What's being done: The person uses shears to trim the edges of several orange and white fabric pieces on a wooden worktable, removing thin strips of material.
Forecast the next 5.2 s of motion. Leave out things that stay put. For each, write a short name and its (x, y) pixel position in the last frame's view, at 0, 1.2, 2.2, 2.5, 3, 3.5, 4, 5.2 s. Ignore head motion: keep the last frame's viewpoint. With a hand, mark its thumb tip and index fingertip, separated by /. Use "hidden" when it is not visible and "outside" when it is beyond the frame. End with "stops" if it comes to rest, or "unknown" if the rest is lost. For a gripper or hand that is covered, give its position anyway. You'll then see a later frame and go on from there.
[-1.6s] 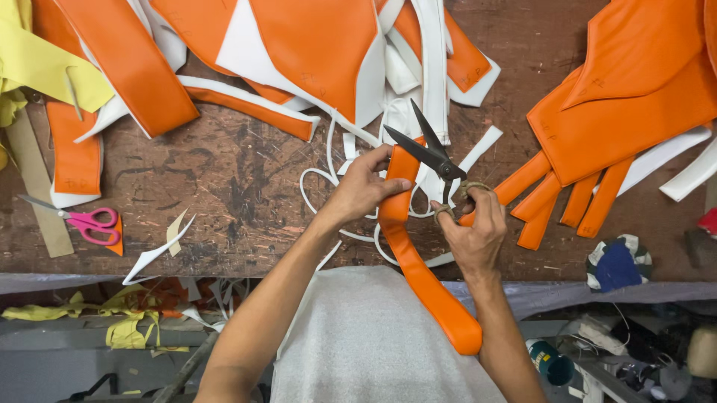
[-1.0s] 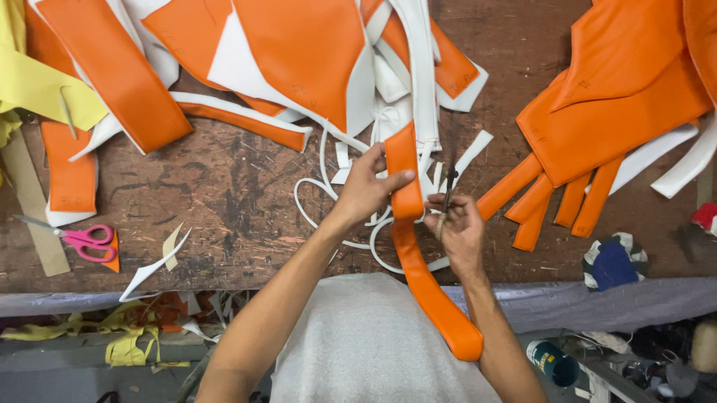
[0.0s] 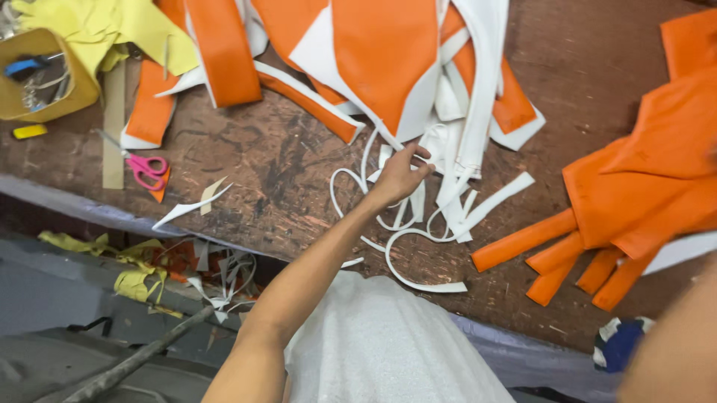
large black metal shears: hidden (404, 211) (375, 209) (367, 201) (366, 204) (371, 199) (368, 198) (367, 205)
long orange strip with white backing: (300, 94) (300, 94) (276, 87) stops
wide white-backed orange fabric strip: (224, 50) (231, 80) (219, 105) stops
left hand: (432, 168)/(425, 158) (298, 137)/(314, 119) (354, 149)/(364, 142) (349, 152)/(364, 136) (355, 161)/(365, 135) (356, 158)/(370, 131) (354, 158)/(371, 128) (352, 170)/(372, 135)

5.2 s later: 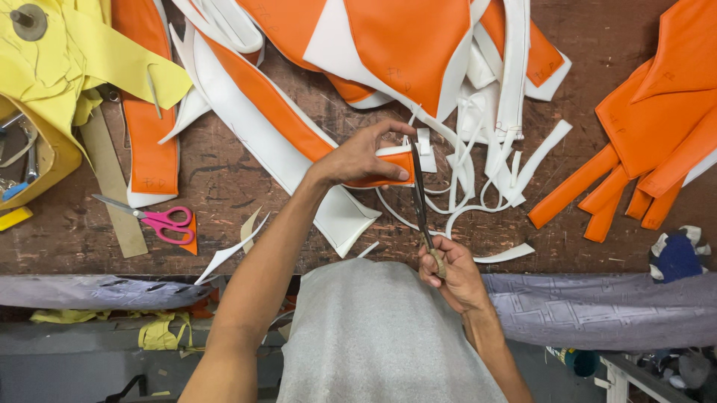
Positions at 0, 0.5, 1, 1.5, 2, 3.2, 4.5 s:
large black metal shears: (422, 208) (459, 193) (501, 187) (519, 207) (465, 140) (445, 250) (449, 246)
long orange strip with white backing: (258, 92) (279, 113) (316, 125) (421, 107) (402, 27) (415, 89) (418, 87)
left hand: (406, 178)/(413, 133) (418, 230)/(437, 173) (284, 76)/(247, 67) outside (405, 49)/(377, 15) (427, 199)/(429, 185) (431, 206)/(432, 189)
right hand: (427, 255)/(423, 254) (439, 232)/(439, 224) (466, 233)/(476, 222) (483, 248)/(491, 236) (432, 177)/(440, 173) (451, 291)/(444, 292) (460, 285)/(447, 292)

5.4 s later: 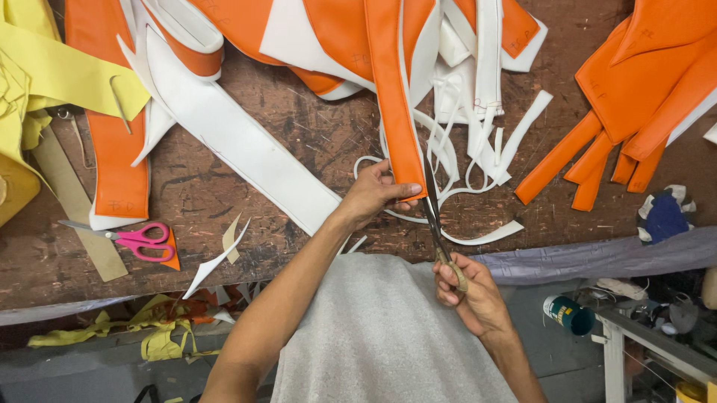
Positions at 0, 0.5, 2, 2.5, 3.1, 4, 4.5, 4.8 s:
large black metal shears: (436, 227) (436, 229) (438, 222) (440, 217) (443, 215) (446, 215) (448, 210) (447, 208)
long orange strip with white backing: (385, 67) (388, 70) (403, 89) (407, 93) (413, 102) (419, 112) (422, 117) (423, 116)
left hand: (416, 187)/(415, 170) (415, 193)/(415, 174) (418, 182)/(421, 167) (422, 193)/(426, 175) (428, 210)/(432, 194) (426, 178)/(429, 166) (434, 194)/(437, 183) (433, 178)/(432, 166)
right hand: (445, 266)/(438, 271) (442, 272)/(439, 271) (444, 261)/(438, 262) (446, 261)/(437, 261) (446, 256)/(443, 254) (448, 252)/(440, 248) (448, 248)/(442, 243) (448, 248)/(444, 243)

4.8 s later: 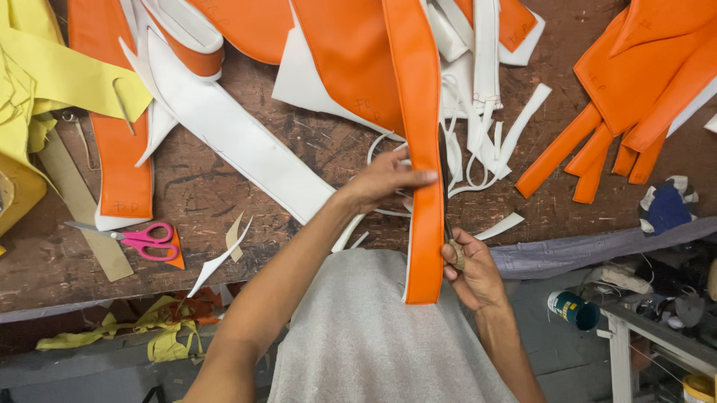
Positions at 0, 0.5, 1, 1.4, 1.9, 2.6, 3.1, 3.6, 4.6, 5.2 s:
long orange strip with white backing: (420, 112) (427, 118) (430, 126) (430, 133) (430, 142) (424, 160) (421, 172) (417, 175) (415, 196) (415, 213)
left hand: (431, 174)/(431, 162) (432, 159)/(433, 144) (436, 177)/(439, 160) (435, 175)/(437, 162) (438, 159)/(439, 152) (433, 178)/(434, 167) (428, 185)/(430, 175) (427, 158)/(428, 150) (430, 183)/(427, 170) (430, 200)/(428, 185)

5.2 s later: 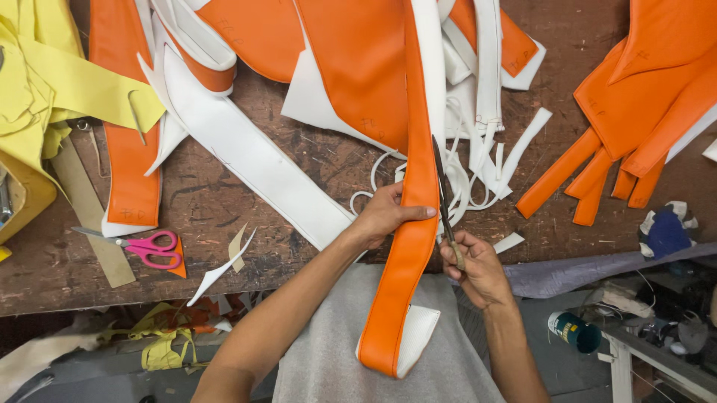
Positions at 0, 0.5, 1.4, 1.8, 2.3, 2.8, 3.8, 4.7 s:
large black metal shears: (445, 210) (444, 202) (451, 199) (452, 202) (452, 195) (458, 196) (470, 184) (473, 181)
long orange strip with white backing: (417, 224) (418, 230) (428, 230) (430, 230) (430, 236) (431, 238) (441, 242) (440, 255)
left hand: (431, 212)/(429, 197) (433, 221)/(429, 208) (430, 179)/(419, 162) (434, 152)/(429, 134) (435, 159)/(431, 143) (442, 160)/(435, 145) (467, 133)/(462, 92) (475, 146)/(470, 110)
right hand: (446, 248)/(448, 244) (445, 239)/(448, 237) (449, 236)/(453, 234) (451, 237)/(449, 234) (450, 230)/(447, 226) (448, 237)/(450, 229) (460, 235)/(455, 219) (460, 229)/(462, 219)

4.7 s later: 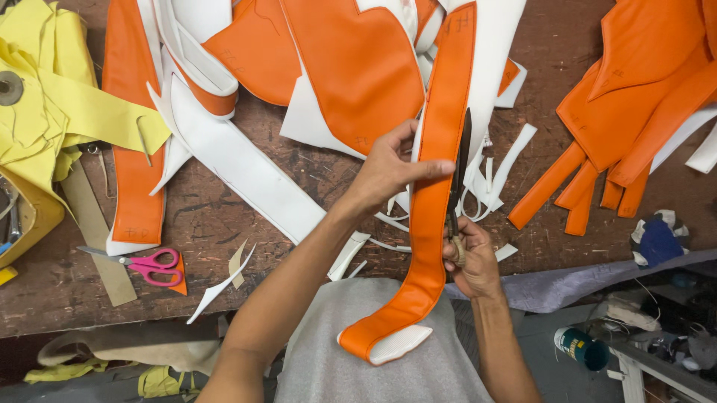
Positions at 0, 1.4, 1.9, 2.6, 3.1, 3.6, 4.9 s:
large black metal shears: (455, 199) (450, 194) (444, 194) (444, 195) (449, 196) (454, 197) (442, 218)
long orange strip with white backing: (426, 266) (411, 278) (378, 214) (373, 225) (372, 229) (371, 237) (371, 235)
left hand: (448, 164)/(443, 135) (446, 165)/(437, 146) (442, 119)/(439, 106) (438, 139)/(437, 130) (442, 160)/(440, 148) (445, 177)/(442, 165) (408, 189)/(414, 178)
right hand: (445, 245)/(447, 235) (438, 244)/(442, 234) (435, 247)/(436, 236) (434, 244)/(436, 236) (437, 241)/(438, 233) (442, 239)/(444, 233) (445, 271)/(441, 257)

